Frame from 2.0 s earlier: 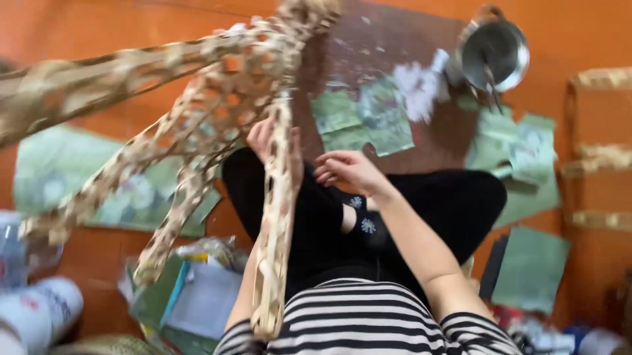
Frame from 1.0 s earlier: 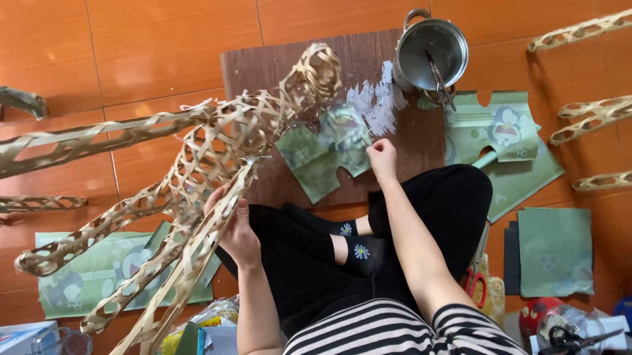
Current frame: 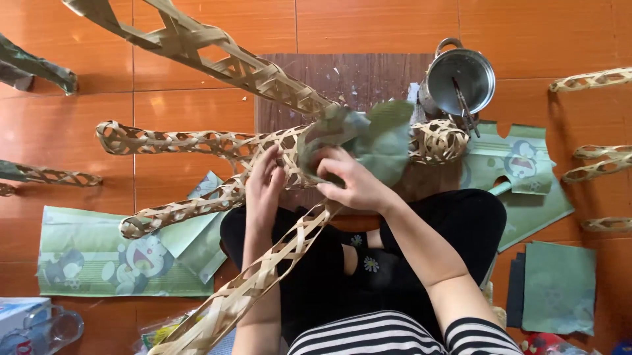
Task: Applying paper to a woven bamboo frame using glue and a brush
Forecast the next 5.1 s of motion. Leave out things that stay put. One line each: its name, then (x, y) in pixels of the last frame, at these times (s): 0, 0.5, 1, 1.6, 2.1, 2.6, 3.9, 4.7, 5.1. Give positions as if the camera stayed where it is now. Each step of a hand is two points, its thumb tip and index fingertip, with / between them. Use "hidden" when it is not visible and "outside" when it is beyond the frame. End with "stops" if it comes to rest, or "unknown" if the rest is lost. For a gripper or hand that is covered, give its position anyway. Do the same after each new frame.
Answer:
woven bamboo horse frame: (288, 158) (285, 154) (284, 152) (284, 154) (281, 152) (270, 148) (274, 135) (280, 131) (275, 126)
notched green paper piece: (360, 143) (339, 147) (342, 137) (336, 132) (335, 134) (345, 129) (324, 98) (331, 93) (324, 96)
left hand: (286, 167)/(284, 152) (295, 137)/(293, 136) (300, 139)/(294, 136) (294, 128)/(285, 126) (323, 111)/(334, 87) (314, 111)/(320, 94) (332, 141)/(329, 114) (347, 159)/(338, 137) (226, 165)/(231, 168)
right hand: (318, 188)/(320, 178) (381, 128)/(377, 128) (396, 85)/(398, 100) (338, 167)/(332, 123) (337, 174)/(327, 126) (339, 171)/(338, 119) (345, 80)/(341, 65) (347, 75)/(345, 60) (346, 88)/(344, 72)

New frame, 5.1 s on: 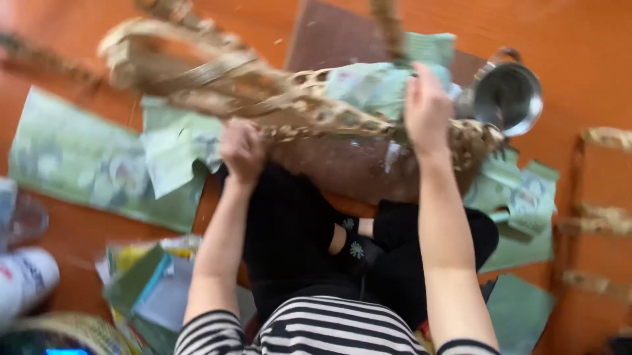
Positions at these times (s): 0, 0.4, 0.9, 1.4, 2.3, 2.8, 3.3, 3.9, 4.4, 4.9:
woven bamboo horse frame: (321, 104) (309, 110) (315, 122) (313, 126) (329, 143) (328, 147) (337, 152) (334, 135) (349, 159) (345, 187)
notched green paper piece: (385, 87) (380, 113) (380, 120) (379, 115) (377, 157) (370, 168) (381, 178) (367, 147) (370, 147) (368, 171)
green paper offcut: (180, 148) (182, 140) (192, 160) (209, 213) stops
left hand: (258, 130)/(264, 135) (241, 143)/(216, 109) (241, 174)/(237, 163) (242, 255)/(243, 248) (383, 154)/(384, 135) (386, 151)/(381, 128) (386, 157)/(401, 130) (394, 122)/(383, 110) (346, 109)/(373, 92) (356, 143)/(383, 130)
right hand: (410, 85)/(413, 67) (420, 97)/(420, 83) (421, 104)/(418, 92) (410, 119)/(410, 105) (409, 122)/(405, 133) (400, 143)/(402, 138) (401, 130)/(382, 136) (376, 162)/(400, 132) (390, 230)/(412, 194) (400, 233)/(387, 220)

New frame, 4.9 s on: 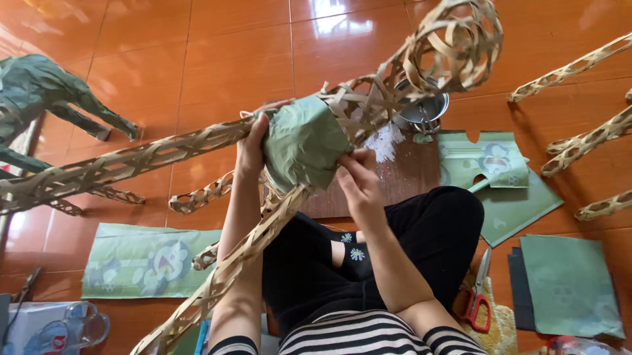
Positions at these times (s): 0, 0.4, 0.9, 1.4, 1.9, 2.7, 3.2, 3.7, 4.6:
woven bamboo horse frame: (291, 158) (287, 157) (245, 63) (259, 140) (201, 73) (248, 87) stops
notched green paper piece: (304, 143) (299, 139) (196, 55) (249, 147) (205, 100) stops
left hand: (274, 117)/(292, 107) (269, 99)/(267, 89) (134, 80)/(169, 54) (210, 157)/(228, 152) (222, 155)/(235, 149) (283, 191)/(286, 189) (279, 207)/(281, 205) (217, 257)/(213, 253) (227, 255)/(210, 259)
right hand: (337, 171)/(330, 170) (315, 171)/(317, 169) (342, 176)/(332, 173) (352, 213)/(337, 202) (286, 140)/(285, 133) (464, 178)/(460, 177) (461, 177)/(470, 185) (459, 155)/(466, 153) (507, 193)/(511, 193)

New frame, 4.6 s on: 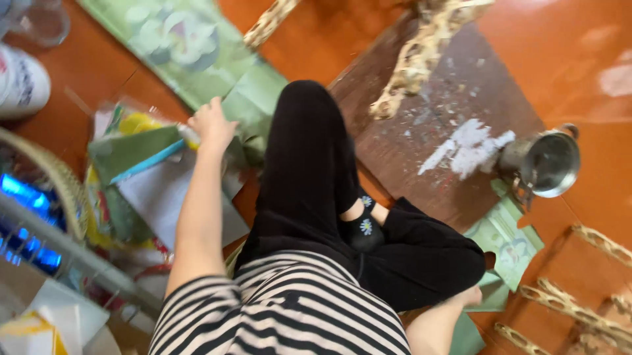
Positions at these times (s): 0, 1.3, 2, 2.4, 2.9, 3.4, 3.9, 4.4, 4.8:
green cartoon-print paper sheet: hidden (422, 218) (402, 219) (387, 214) (387, 204) (441, 284) (454, 336) outside outside
rectangular green paper sheet: hidden (382, 204) (391, 223) (454, 196) (423, 170) (423, 170) (423, 170) (429, 176) (438, 186)
left hand: (241, 124)/(222, 111) (399, 216)/(396, 212) (391, 201)/(388, 209) (377, 192)/(375, 198) (379, 190)/(385, 198) (423, 255)/(420, 249) (410, 215)/(413, 204) (389, 192)/(404, 182) (404, 204)/(409, 203)
right hand: (491, 299)/(493, 301) (416, 212)/(419, 208) (435, 216)/(440, 211) (466, 173)/(475, 160) (402, 223)/(396, 209) (497, 318)/(484, 282) outside outside outside

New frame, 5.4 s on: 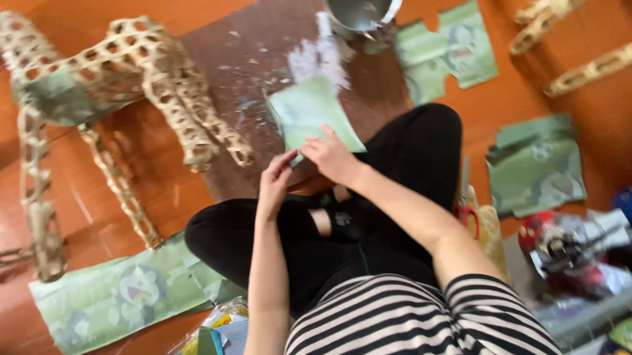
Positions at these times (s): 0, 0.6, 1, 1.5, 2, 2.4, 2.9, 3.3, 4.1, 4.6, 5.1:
rectangular green paper sheet: (314, 118) (283, 126) (300, 174) (279, 126) (289, 120) (291, 117) (283, 118) (285, 114) (280, 112) (284, 114) (283, 109)
long dark glue brush: (375, 28) (375, 28) (375, 28) (367, 20) (341, 62) (320, 122) (289, 171) (308, 150) (249, 107) (314, 171) (247, 118)
left hand: (290, 167)/(295, 155) (272, 160)/(269, 153) (277, 160)/(267, 142) (267, 149)/(264, 141) (285, 154)/(280, 147) (288, 157)/(283, 152) (275, 153)/(278, 150) (272, 151)/(276, 147) (269, 151)/(275, 147) (273, 150)/(278, 147) (277, 146)/(283, 147)
right hand: (309, 153)/(297, 145) (309, 144)/(306, 154) (305, 158)/(316, 157) (373, 34)/(372, 15) (362, 101)/(351, 92) (349, 160)/(335, 134) (331, 204)/(314, 180) (333, 175)/(327, 161) (285, 126)/(266, 111) (344, 192)/(338, 182) (302, 130)/(285, 114)

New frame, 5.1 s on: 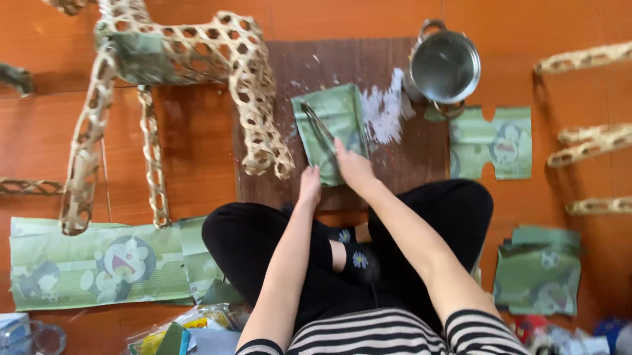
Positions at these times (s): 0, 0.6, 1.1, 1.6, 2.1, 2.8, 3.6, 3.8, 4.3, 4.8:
woven bamboo horse frame: (183, 54) (183, 54) (183, 54) (227, 95) (239, 105) (239, 105) (239, 105) (251, 115) (218, 102) (226, 92)
rectangular green paper sheet: (331, 131) (363, 157) (358, 154) (319, 252) (316, 170) (313, 153) (312, 156) (304, 157) (300, 124) (296, 132)
long dark glue brush: (320, 126) (429, 132) stops
left hand: (316, 161)/(320, 164) (351, 181)/(332, 166) (317, 162)/(320, 164) (305, 152)/(313, 141) (273, 157)/(286, 150) (272, 149)/(271, 153) (293, 148)/(282, 145) (295, 151)/(286, 132) (314, 137)/(286, 120) (298, 134)/(282, 121)
right hand: (349, 155)/(340, 136) (476, 168)/(453, 151) (395, 166)/(388, 154) (353, 221)/(333, 232) (309, 106)/(322, 110) (315, 86)/(331, 86) (300, 134)/(332, 99) (306, 138)/(338, 104) (316, 148)/(307, 151) (321, 159)/(301, 164)

